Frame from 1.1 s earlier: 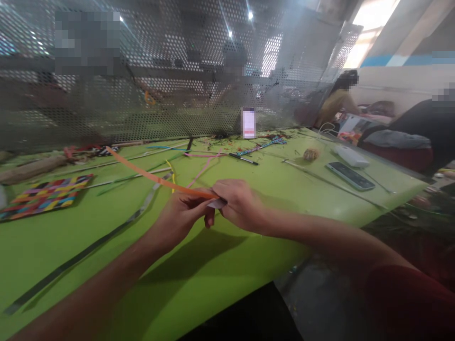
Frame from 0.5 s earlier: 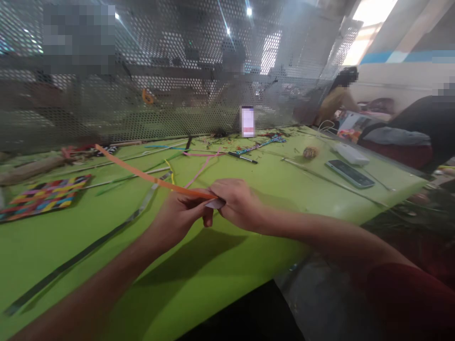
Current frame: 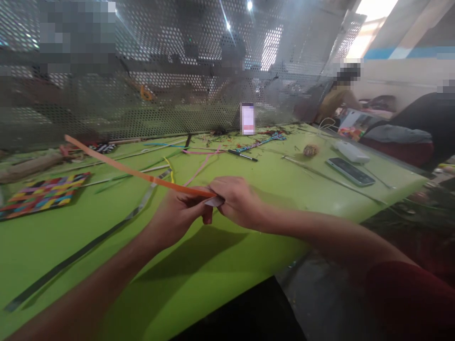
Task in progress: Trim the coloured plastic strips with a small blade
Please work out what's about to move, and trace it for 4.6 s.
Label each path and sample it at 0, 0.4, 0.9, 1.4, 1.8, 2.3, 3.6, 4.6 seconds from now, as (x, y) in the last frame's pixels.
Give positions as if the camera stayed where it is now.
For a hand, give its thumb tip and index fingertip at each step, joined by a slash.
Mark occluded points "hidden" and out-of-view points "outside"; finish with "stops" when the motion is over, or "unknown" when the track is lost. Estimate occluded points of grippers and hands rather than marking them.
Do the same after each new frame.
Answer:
orange plastic strip: (142, 176) (135, 174) (129, 175) (136, 170) (158, 173) (171, 172) (227, 188) (215, 198)
small knife with red handle: (218, 200) (218, 200) (217, 199) (223, 188) (228, 181) (227, 186) (283, 61) (326, 121)
left hand: (216, 201)/(217, 215) (217, 201)/(215, 218) (217, 200)/(211, 221) (216, 192)/(213, 208) (220, 191)/(207, 212) (216, 198)/(214, 207) (230, 255)/(227, 262) (235, 239)/(228, 246)
right hand: (215, 196)/(218, 204) (215, 196)/(217, 204) (215, 196)/(215, 204) (221, 191)/(224, 195) (213, 186)/(215, 190) (217, 188)/(219, 193) (265, 67)/(269, 58) (314, 121)/(323, 125)

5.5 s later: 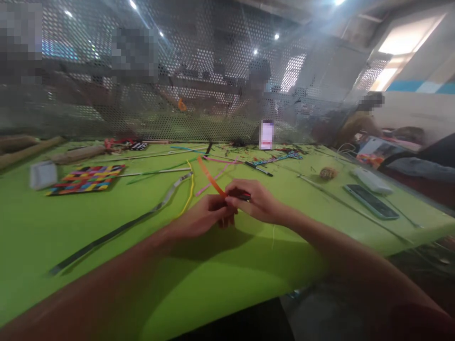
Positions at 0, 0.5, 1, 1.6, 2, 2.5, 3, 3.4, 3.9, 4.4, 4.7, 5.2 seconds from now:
orange plastic strip: (212, 180) (183, 134) (183, 147) (195, 162) (180, 164) (194, 169) (185, 166) (193, 170) (190, 166) (196, 171) (195, 171) (191, 168)
small knife with red handle: (244, 197) (243, 195) (242, 200) (244, 196) (240, 205) stops
left hand: (239, 208)/(232, 217) (238, 205)/(232, 206) (234, 205)/(231, 208) (235, 199)/(230, 199) stops
right hand: (225, 200)/(227, 201) (226, 197)/(228, 199) (228, 198)/(229, 200) (230, 194)/(242, 203) (230, 199)/(241, 209) stops

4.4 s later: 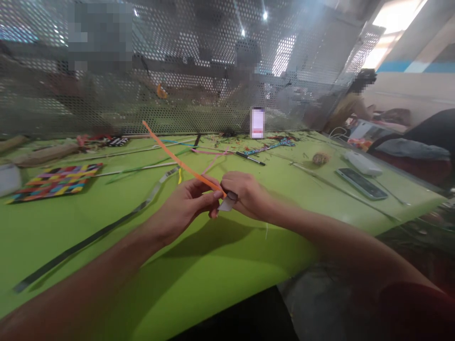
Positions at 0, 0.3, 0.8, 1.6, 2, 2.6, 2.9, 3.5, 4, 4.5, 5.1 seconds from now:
orange plastic strip: (179, 163) (178, 163) (172, 160) (165, 157) (164, 156) (149, 151) (155, 154) (169, 160) (173, 164) (171, 162) (175, 164)

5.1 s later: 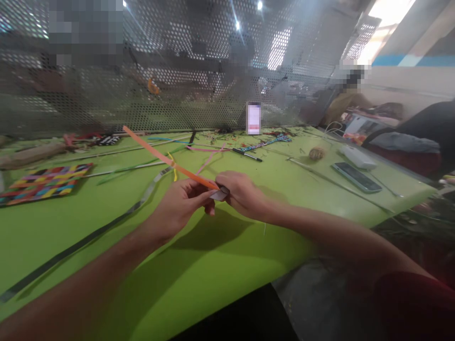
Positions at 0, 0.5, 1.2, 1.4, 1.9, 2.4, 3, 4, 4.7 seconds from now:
orange plastic strip: (168, 162) (170, 160) (177, 159) (181, 162) (188, 168) (186, 166) (196, 171) (228, 171) (239, 185)
small knife with red handle: (223, 191) (222, 190) (230, 187) (231, 189) (230, 184) (230, 192) (228, 194) (251, 89) (308, 52)
left hand: (228, 196)/(222, 196) (224, 192)/(220, 194) (221, 189)/(215, 195) (222, 192)/(215, 196) (221, 195)/(215, 198) (223, 194)/(216, 199) (225, 203)/(219, 205) (228, 235)/(224, 237) (221, 246)/(217, 244)
right hand: (218, 188)/(226, 196) (221, 189)/(226, 196) (219, 188)/(219, 194) (222, 188)/(221, 194) (218, 186)/(219, 191) (224, 191)/(219, 194) (221, 187)/(223, 192) (240, 88)/(239, 89) (283, 65)/(290, 53)

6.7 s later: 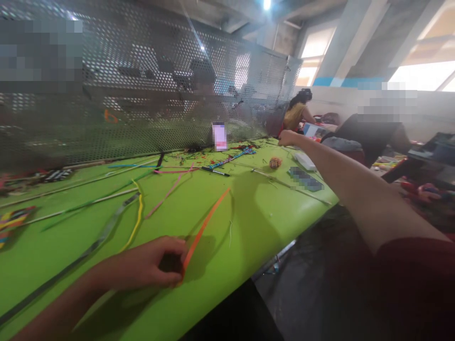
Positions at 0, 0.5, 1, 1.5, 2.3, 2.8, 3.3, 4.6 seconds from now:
orange plastic strip: (202, 229) (173, 199) (157, 187) (164, 193) (160, 200) (158, 199) (154, 199) (146, 197)
small knife with red handle: (287, 140) (224, 154) (199, 208) (199, 214) (196, 217) stops
left hand: (185, 282)/(182, 278) (188, 220)/(185, 223) (189, 218)/(183, 213) (188, 217)/(187, 214) (188, 221)/(188, 222) stops
right hand: (269, 137)/(273, 138) (214, 163)/(213, 163) (195, 212)/(199, 214) (194, 218)/(194, 221) (185, 214)/(195, 222) (186, 214)/(194, 223) (187, 214)/(192, 224) (180, 217)/(192, 224)

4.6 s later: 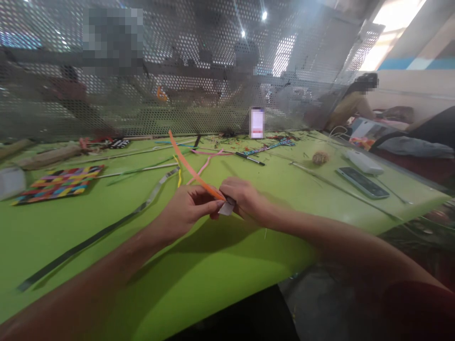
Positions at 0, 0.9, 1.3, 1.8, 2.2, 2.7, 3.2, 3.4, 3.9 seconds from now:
orange plastic strip: (191, 171) (191, 171) (192, 171) (193, 170) (193, 169) (196, 174) (194, 170) (199, 175) (223, 194)
small knife with red handle: (230, 203) (228, 202) (228, 202) (227, 202) (226, 203) (229, 200) (233, 194) (232, 196) (232, 156)
left hand: (227, 205)/(226, 205) (228, 208)/(225, 205) (229, 209)/(224, 207) (231, 208)/(223, 209) (233, 209)/(223, 211) (226, 203)/(221, 204) (228, 197)/(218, 201) (227, 200)/(221, 203) (234, 232)/(229, 233)
right hand: (216, 199)/(227, 209) (215, 199)/(227, 207) (217, 198)/(228, 207) (217, 196)/(231, 205) (218, 196)/(230, 205) (225, 197)/(230, 202) (222, 193)/(224, 197) (224, 194)/(227, 199) (225, 152)/(224, 156)

